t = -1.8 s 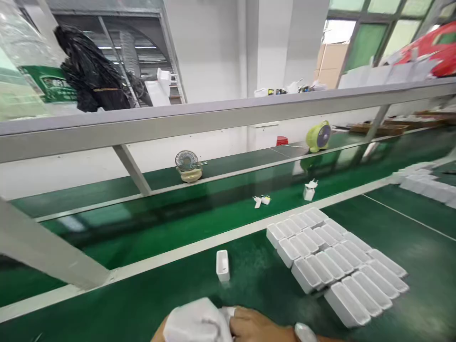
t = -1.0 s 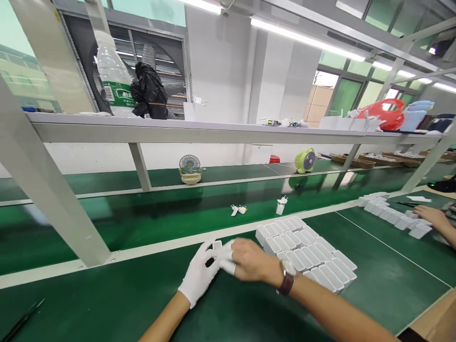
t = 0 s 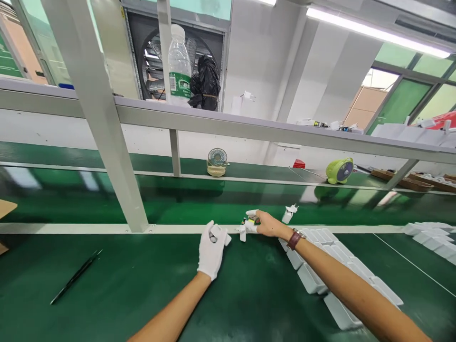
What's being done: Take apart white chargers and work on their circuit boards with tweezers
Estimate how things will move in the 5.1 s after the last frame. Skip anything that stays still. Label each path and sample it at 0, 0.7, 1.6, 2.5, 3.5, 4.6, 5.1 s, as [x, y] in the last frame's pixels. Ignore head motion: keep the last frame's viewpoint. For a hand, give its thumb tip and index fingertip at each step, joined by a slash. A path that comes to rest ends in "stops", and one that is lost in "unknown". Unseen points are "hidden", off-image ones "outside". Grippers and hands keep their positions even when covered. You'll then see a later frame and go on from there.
white charger shell: [217, 235] [232, 239] [235, 239] [231, 247] [245, 262] [244, 266] [245, 266]
circuit board with wired white plug cap: [248, 226] [263, 279] [270, 282] [269, 263] [267, 257] [261, 262] [261, 262]
left hand: [225, 230]/[214, 223] [240, 239]/[228, 225] [243, 243]/[232, 228] [239, 254]/[226, 234] [245, 272]/[249, 245] [245, 273]/[252, 249] [245, 273]/[252, 251]
right hand: [249, 227]/[246, 215] [271, 283]/[267, 276] [246, 313]/[251, 275] [266, 281]/[257, 253] [266, 278]/[266, 252] [263, 281]/[261, 254] [263, 281]/[261, 254]

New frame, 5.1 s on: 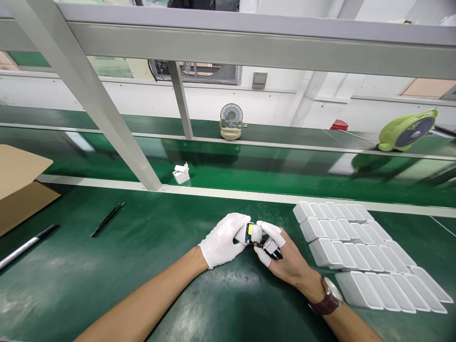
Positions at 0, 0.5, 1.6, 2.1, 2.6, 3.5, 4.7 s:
circuit board with wired white plug cap: [257, 236] [256, 236] [258, 236] [249, 229] [246, 226] [247, 214] [236, 224]
left hand: [244, 238]/[252, 219] [243, 238]/[252, 220] [246, 238]/[253, 220] [250, 239]/[254, 233] [247, 230]/[247, 217] [225, 210]/[236, 206] [238, 218]/[240, 215]
right hand: [262, 248]/[262, 225] [262, 249]/[262, 225] [260, 249]/[261, 225] [266, 247]/[262, 227] [259, 247]/[251, 234] [256, 240]/[248, 231] [248, 241]/[242, 227]

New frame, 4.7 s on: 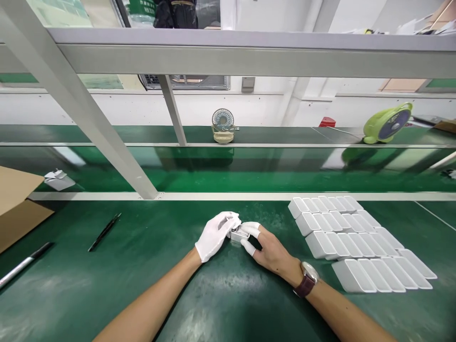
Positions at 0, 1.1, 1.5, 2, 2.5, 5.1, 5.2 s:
white charger shell: [239, 237] [245, 232] [242, 231] [243, 231] [252, 231] [205, 175] [205, 175]
circuit board with wired white plug cap: [234, 225] hidden hidden [247, 220] [250, 221] [197, 170] [197, 170]
white charger shell: [319, 245] [319, 245] [319, 245] [319, 245] [319, 245] [314, 245] [306, 240]
left hand: [236, 219]/[238, 216] [250, 245]/[245, 217] [248, 242]/[244, 217] [245, 239]/[242, 215] [247, 234]/[242, 228] [328, 255]/[316, 258] [321, 247]/[311, 253]
right hand: [247, 241]/[240, 227] [252, 229]/[245, 227] [252, 230]/[245, 232] [254, 232]/[251, 222] [251, 238]/[243, 229] [260, 230]/[249, 254] [243, 257]/[254, 266]

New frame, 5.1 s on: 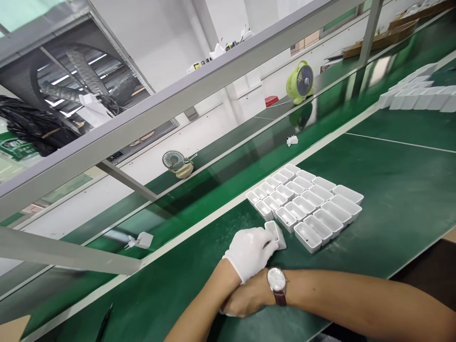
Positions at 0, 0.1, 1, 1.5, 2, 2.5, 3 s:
white charger shell: [275, 235] [265, 236] [210, 237] stops
left hand: [276, 244]/[272, 251] [264, 242]/[263, 250] [211, 241]/[208, 237] [215, 239]/[203, 223] [216, 239]/[204, 224] [212, 241]/[203, 225] [210, 236]/[205, 225]
right hand: [223, 252]/[224, 280] [215, 289]/[227, 291] [221, 276]/[227, 263] [222, 275]/[226, 264] [223, 286]/[221, 270] [222, 284]/[222, 271] [220, 282]/[222, 269]

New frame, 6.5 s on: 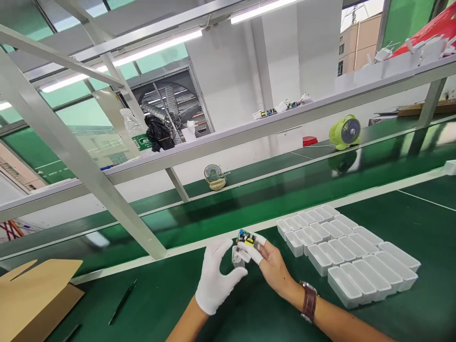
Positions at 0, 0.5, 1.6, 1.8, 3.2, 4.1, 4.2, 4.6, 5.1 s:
white charger shell: [239, 256] [232, 250] [232, 260] [234, 263] [236, 267] [242, 263] [238, 267] [239, 271] [235, 275]
circuit board with wired white plug cap: [247, 238] [249, 252] [256, 262] [255, 262] [255, 269] [241, 255] [238, 258] [242, 261] [242, 261]
left hand: [239, 262]/[231, 242] [241, 257]/[233, 237] [236, 269]/[228, 242] [238, 270]/[230, 245] [240, 271]/[238, 253] [236, 261]/[237, 252] [232, 258]/[234, 248] [235, 265]/[234, 246] [227, 257]/[233, 247]
right hand: [248, 249]/[244, 233] [253, 248]/[244, 238] [253, 268]/[244, 247] [251, 269]/[243, 247] [250, 276]/[240, 252] [249, 263]/[239, 251] [248, 271]/[237, 255] [248, 278]/[234, 267] [244, 280]/[231, 270]

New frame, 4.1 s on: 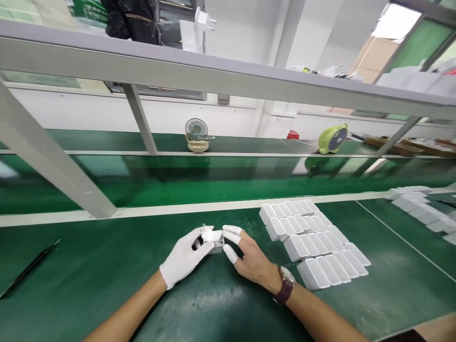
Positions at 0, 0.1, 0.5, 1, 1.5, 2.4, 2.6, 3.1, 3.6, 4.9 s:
white charger shell: [214, 245] [210, 250] [210, 254] [205, 260] [200, 262] [203, 261] [203, 261] [218, 246] [218, 246] [210, 272]
circuit board with wired white plug cap: [212, 235] [207, 238] [210, 241] [207, 244] [204, 250] [199, 247] [199, 247] hidden hidden [205, 252]
left hand: [209, 244]/[209, 232] [205, 240]/[207, 228] [208, 249]/[208, 226] [200, 239]/[207, 227] [195, 240]/[202, 223] [200, 240]/[204, 226] [200, 240]/[204, 227] [217, 259]/[213, 230] [216, 257]/[214, 235] [145, 238]/[139, 225]
right hand: [226, 249]/[217, 235] [223, 257]/[214, 239] [220, 263]/[208, 252] [215, 266]/[203, 255] [213, 264]/[200, 257] [210, 264]/[202, 248] [212, 266]/[203, 253] [224, 237]/[215, 237] [222, 239]/[213, 240] [221, 283]/[215, 271]

